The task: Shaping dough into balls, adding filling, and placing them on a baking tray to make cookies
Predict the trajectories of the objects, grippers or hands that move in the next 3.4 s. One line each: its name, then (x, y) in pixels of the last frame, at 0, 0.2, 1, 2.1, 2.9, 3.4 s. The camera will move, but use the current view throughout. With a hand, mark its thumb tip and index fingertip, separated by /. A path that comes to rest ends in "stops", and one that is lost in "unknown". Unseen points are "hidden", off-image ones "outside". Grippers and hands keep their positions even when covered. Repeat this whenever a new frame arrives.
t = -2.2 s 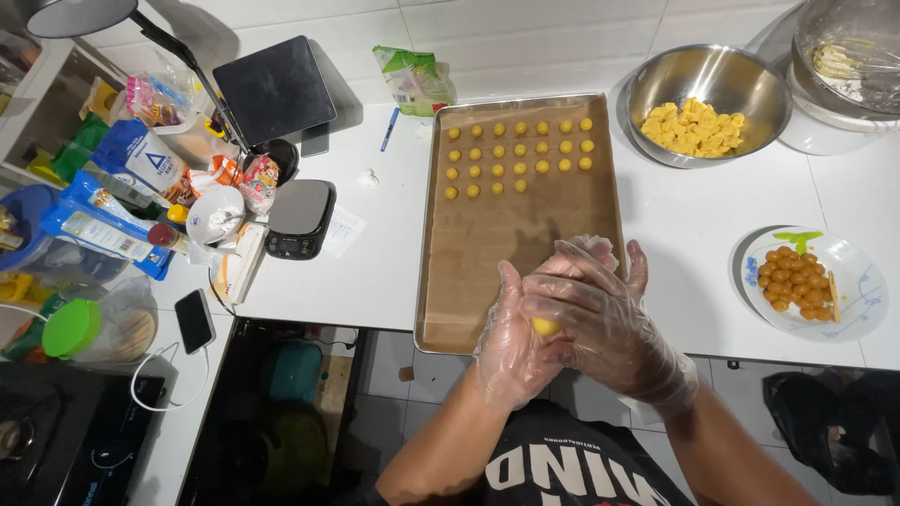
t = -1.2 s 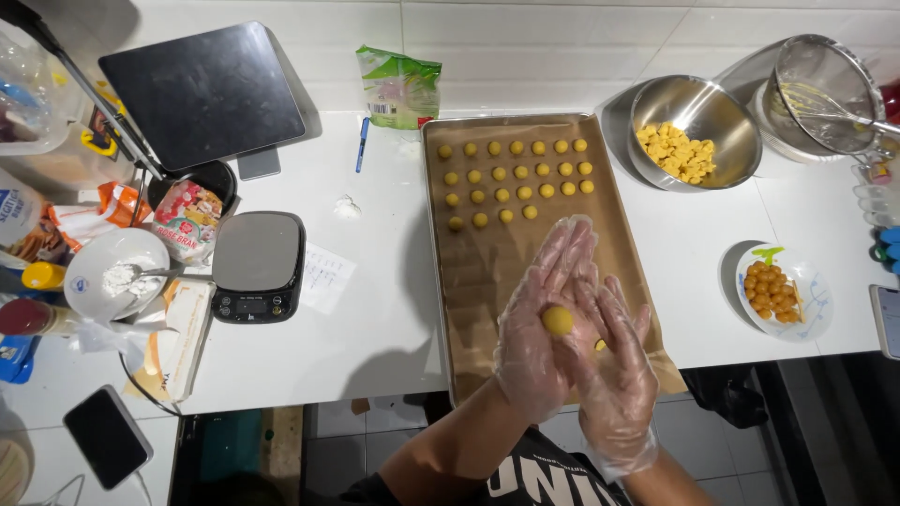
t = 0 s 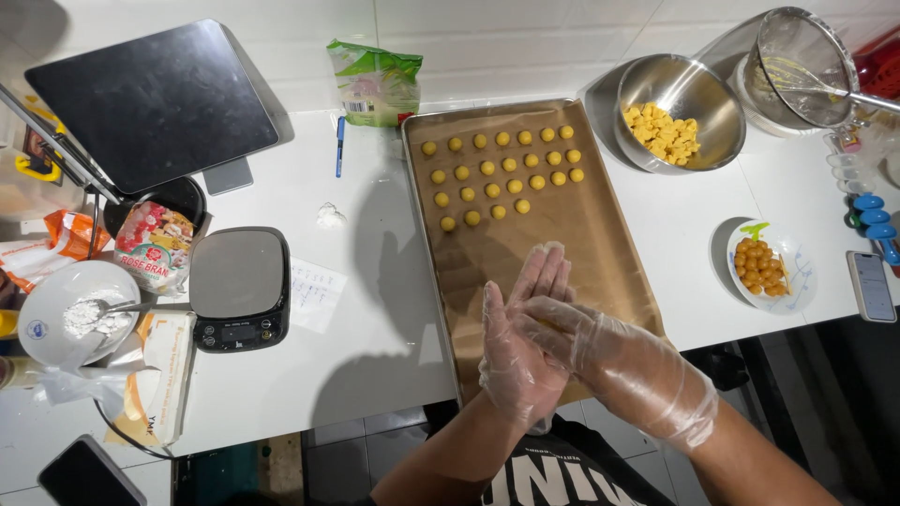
round yellow dough ball: (553, 332) (551, 332) (550, 204) (540, 204) (542, 200) (538, 210)
left hand: (486, 285)/(541, 251) (500, 286)/(544, 265) (417, 305)/(435, 281) (389, 346)/(407, 324) stops
right hand: (573, 342)/(523, 313) (552, 350)/(523, 318) (546, 210)/(546, 188) (546, 210)/(546, 195) (536, 214)/(547, 186) (531, 222)/(536, 197)

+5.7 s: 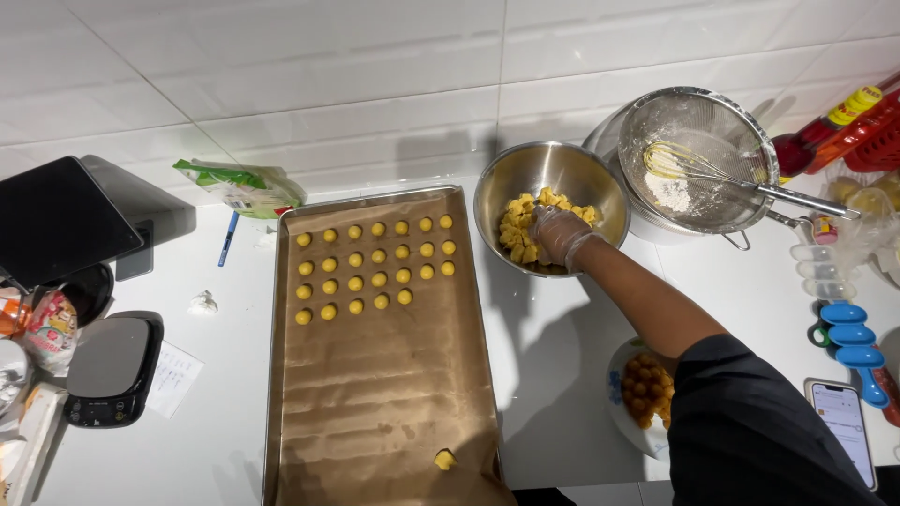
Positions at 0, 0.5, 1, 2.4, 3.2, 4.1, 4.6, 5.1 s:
yellow dough portion: hidden hidden (526, 292) hidden outside outside outside outside
right hand: (536, 262)/(538, 215) (539, 252)/(542, 232) (537, 280)/(515, 289) outside outside outside outside outside

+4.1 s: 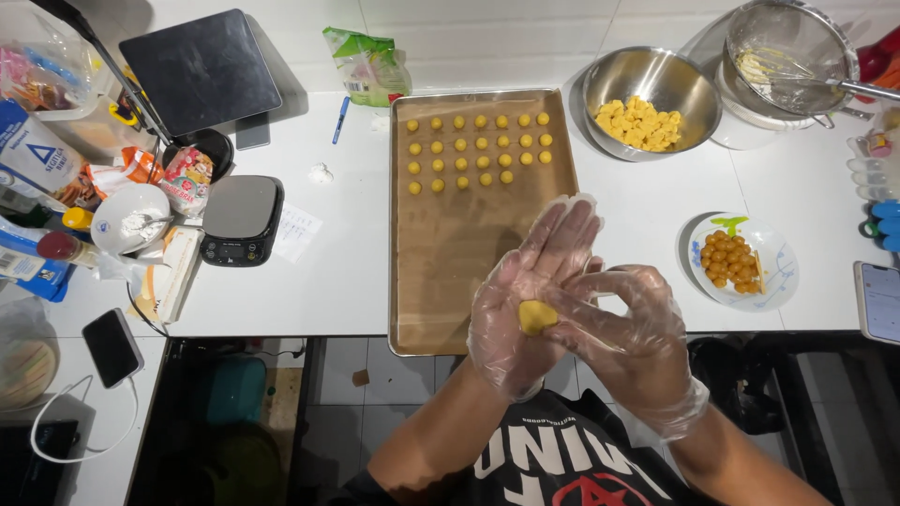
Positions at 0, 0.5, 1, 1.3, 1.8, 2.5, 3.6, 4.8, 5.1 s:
yellow dough portion: (536, 316) (530, 319) (526, 323) (518, 316) (528, 328) (530, 333) (576, 330) (607, 322) (601, 320)
small scrap of yellow dough: hidden hidden (564, 248) (579, 244) (564, 261) (566, 269) (634, 280) (608, 269) (599, 266)
left hand: (518, 253)/(562, 203) (540, 268)/(551, 220) (494, 256)/(565, 228) (489, 248)/(556, 217) (505, 263)/(563, 239) (518, 275)/(567, 245) (578, 275)/(636, 255) (582, 280)/(597, 258) (577, 278)/(586, 254)
right hand: (549, 327)/(552, 294) (549, 324)/(544, 313) (573, 248)/(562, 251) (587, 261)/(583, 255) (570, 270)/(572, 268) (519, 333)/(517, 324) (569, 310)/(566, 307) (735, 290)/(744, 291) (735, 292)/(740, 294)

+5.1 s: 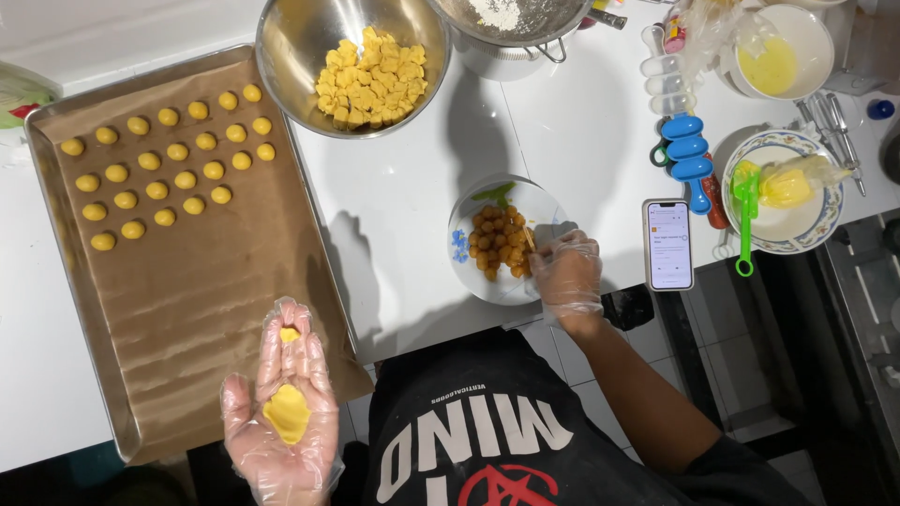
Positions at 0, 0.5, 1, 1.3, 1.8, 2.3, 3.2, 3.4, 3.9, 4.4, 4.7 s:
yellow dough portion: (287, 413) (279, 420) (272, 437) (270, 437) (293, 407) (370, 365) (375, 380) (380, 375) (385, 377) (394, 374) (351, 374)
small scrap of yellow dough: (290, 333) (279, 342) (269, 361) (267, 360) (293, 332) (392, 280) (397, 295) (401, 292) (409, 292) hidden hidden
orange filling ball: hidden hidden hidden hidden hidden (398, 345) (386, 372) (389, 366) (390, 372) (400, 371) (354, 371)
small wooden stick: (529, 240) (526, 276) (512, 272) (509, 270) (508, 272) (430, 337) hidden hidden (536, 203) hidden hidden
left hand: (237, 377)/(274, 319) (226, 387)/(266, 329) (217, 408)/(254, 347) (216, 407)/(250, 348) (242, 376)/(283, 319) (309, 312)/(392, 252) (312, 331)/(391, 266) (320, 327)/(396, 264) (321, 328)/(401, 264) (342, 312)/(419, 267) (287, 318)/(373, 264)
right hand: (529, 259)/(535, 259) (538, 282)/(538, 280) (529, 277)/(533, 279) (522, 271)/(524, 271) (519, 276)/(512, 275) (458, 336)/(443, 334) (466, 364)/(402, 367) (481, 364)/(404, 356) (546, 218)/(543, 214) (447, 307)/(421, 296) (435, 317)/(427, 286)

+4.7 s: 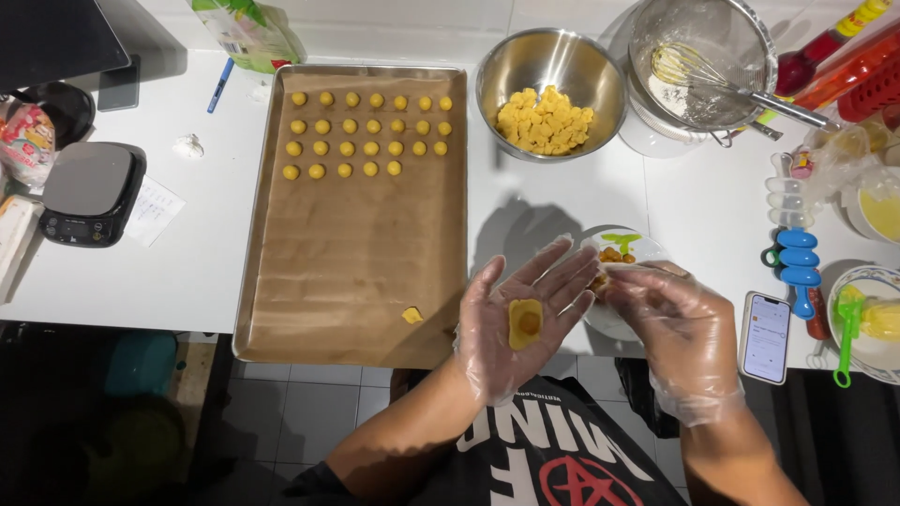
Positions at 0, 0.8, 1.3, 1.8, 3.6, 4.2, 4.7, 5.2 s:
yellow dough portion: (525, 323) (387, 310) (350, 317) (335, 312) (396, 338) (425, 320) (408, 316) (392, 304)
small scrap of yellow dough: hidden (446, 327) (404, 321) hidden hidden hidden hidden hidden
orange filling ball: (529, 322) (391, 309) (354, 316) (340, 310) hidden (428, 323) hidden hidden
left hand: (502, 256)/(568, 242) (374, 245)/(433, 215) (330, 260)/(408, 229) (313, 257)/(391, 221) (371, 274)/(390, 253) (394, 310)/(412, 302) (397, 331)/(387, 311) (381, 317)/(381, 292)
right hand: (607, 302)/(612, 272) (445, 331)/(453, 326) (409, 331)/(422, 321) (344, 333)/(345, 321) (371, 346)/(379, 330) (429, 325)/(434, 307) (408, 324)/(418, 305) (401, 324)/(411, 299)

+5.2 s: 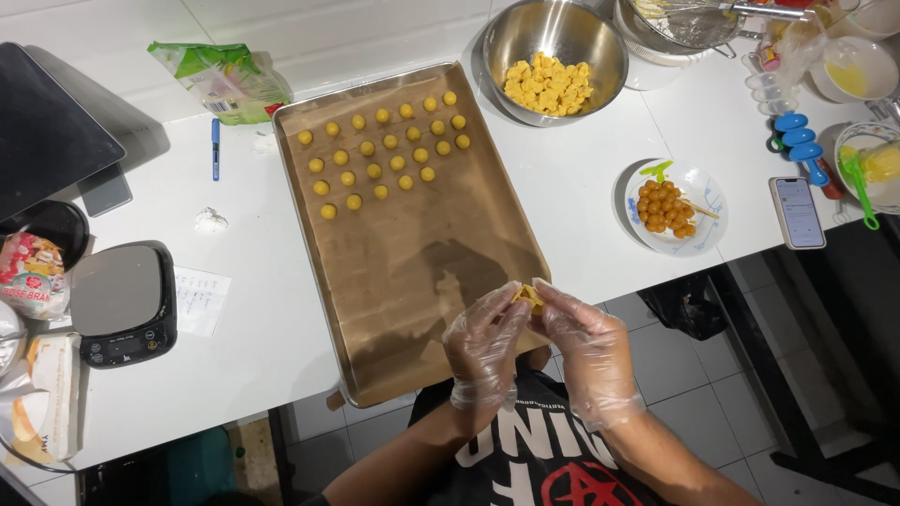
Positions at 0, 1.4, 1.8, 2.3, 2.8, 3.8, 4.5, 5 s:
yellow dough portion: (527, 297) (559, 309) (559, 314) (563, 324) (561, 334) (548, 333) (553, 325) (565, 315)
left hand: (525, 312)/(516, 289) (567, 338)/(549, 294) (557, 340)/(539, 316) (566, 343)/(552, 316) (564, 343)/(554, 324) (559, 347)/(545, 321) (554, 338)/(541, 302) (550, 329)/(543, 299)
right hand: (543, 312)/(537, 287) (546, 328)/(571, 299) (565, 326)/(576, 305) (557, 344)/(571, 313) (560, 353)/(573, 322) (553, 352)/(560, 318) (563, 337)/(568, 313) (562, 339)/(578, 305)

